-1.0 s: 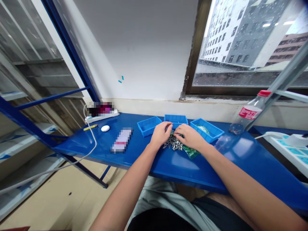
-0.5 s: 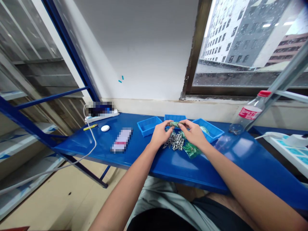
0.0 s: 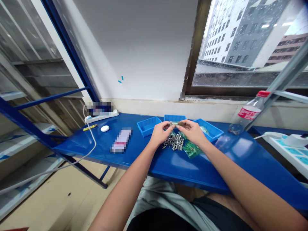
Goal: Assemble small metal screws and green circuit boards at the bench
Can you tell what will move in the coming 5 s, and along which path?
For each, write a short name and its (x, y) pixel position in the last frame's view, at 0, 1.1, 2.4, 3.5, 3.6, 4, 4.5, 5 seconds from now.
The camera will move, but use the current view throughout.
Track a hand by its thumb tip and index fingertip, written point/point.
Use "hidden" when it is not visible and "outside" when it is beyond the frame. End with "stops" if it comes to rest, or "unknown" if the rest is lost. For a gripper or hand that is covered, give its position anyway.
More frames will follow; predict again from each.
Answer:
small green circuit board: (174, 124) (174, 123) (189, 118) hidden hidden hidden hidden hidden
small green circuit board: hidden hidden hidden (168, 134) (169, 133) (173, 122) (176, 124) (177, 126)
left hand: (175, 126)/(175, 125) (174, 126)/(172, 123) (172, 123)/(172, 121) (168, 121)/(170, 121) (168, 121)/(170, 121) (173, 125)/(170, 119) (175, 127)/(173, 121) (178, 133)/(180, 125)
right hand: (177, 127)/(177, 125) (177, 126)/(178, 121) (191, 120)/(189, 117) (172, 138)/(170, 139) (173, 137)/(169, 137) (179, 127)/(176, 125) (177, 127)/(180, 118) (179, 124)/(182, 117)

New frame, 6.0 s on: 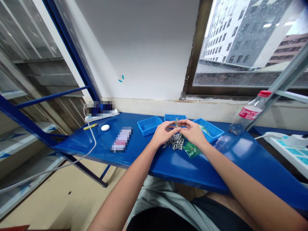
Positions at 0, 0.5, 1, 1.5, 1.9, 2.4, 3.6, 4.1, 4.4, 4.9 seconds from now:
small green circuit board: (176, 123) (175, 122) (198, 120) hidden hidden hidden hidden hidden hidden hidden
small green circuit board: hidden hidden hidden hidden (183, 135) (182, 132) (175, 124) (177, 126) (174, 122) (177, 122)
left hand: (179, 129)/(178, 123) (176, 127)/(174, 121) (173, 123)/(171, 120) (171, 122)/(171, 120) (170, 122)/(171, 120) (171, 122)/(171, 120) (176, 126)/(173, 120) (179, 131)/(180, 126) (175, 126)/(174, 122) (178, 128)/(176, 122)
right hand: (177, 128)/(178, 123) (178, 126)/(178, 123) (197, 121)/(194, 118) (179, 133)/(178, 129) (178, 135)/(176, 133) (180, 132)/(177, 132) (177, 128)/(178, 121) (180, 122)/(181, 117) (179, 124)/(178, 122) (177, 129)/(179, 123)

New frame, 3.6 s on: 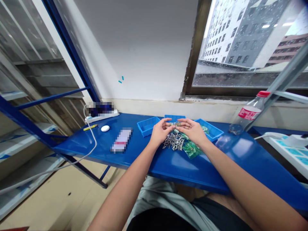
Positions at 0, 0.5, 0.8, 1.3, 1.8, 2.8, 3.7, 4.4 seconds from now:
left hand: (176, 127)/(172, 120) (179, 132)/(180, 126) (175, 126)/(174, 123) (178, 128)/(176, 122) (176, 126)/(174, 121) (175, 127)/(174, 121) (169, 122)/(170, 120) (170, 123)/(171, 121)
right hand: (177, 128)/(178, 121) (180, 123)/(181, 118) (179, 124)/(177, 122) (177, 129)/(179, 124) (178, 125)/(178, 123) (177, 127)/(178, 121) (179, 133)/(175, 133) (179, 132)/(175, 133)

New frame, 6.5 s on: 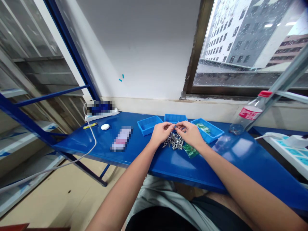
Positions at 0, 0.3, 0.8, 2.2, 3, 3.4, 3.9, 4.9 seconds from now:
left hand: (175, 126)/(175, 127) (175, 129)/(176, 127) (175, 129)/(175, 126) (166, 123)/(169, 122) (170, 125)/(173, 124) (174, 127)/(175, 125) (175, 130)/(172, 127) (175, 125)/(172, 125)
right hand: (177, 129)/(175, 127) (178, 129)/(175, 128) (178, 130)/(176, 129) (168, 144)/(165, 137) (175, 131)/(173, 131) (175, 130)/(174, 130) (176, 128)/(175, 128) (174, 129)/(172, 128)

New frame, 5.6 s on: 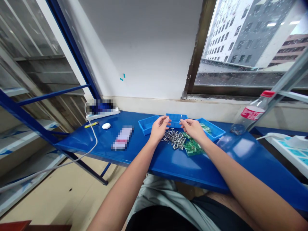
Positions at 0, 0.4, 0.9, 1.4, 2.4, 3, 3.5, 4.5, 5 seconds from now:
small metal screw: hidden hidden hidden hidden (174, 124) (174, 124) (175, 125) (177, 119) (182, 113)
left hand: (169, 118)/(169, 117) (168, 118)/(169, 118) (168, 118)/(170, 119) (169, 118)/(171, 120) (175, 126)/(169, 123) (176, 125)/(171, 122) (176, 125)/(174, 124) (177, 126)/(176, 123) (174, 129)/(177, 130)
right hand: (180, 119)/(180, 125) (175, 132)/(169, 129) (174, 133)/(169, 133) (174, 133)/(172, 134) (175, 126)/(174, 124) (176, 126)/(176, 127) (175, 128)/(173, 128) (177, 124)/(176, 124) (181, 118)/(180, 119)

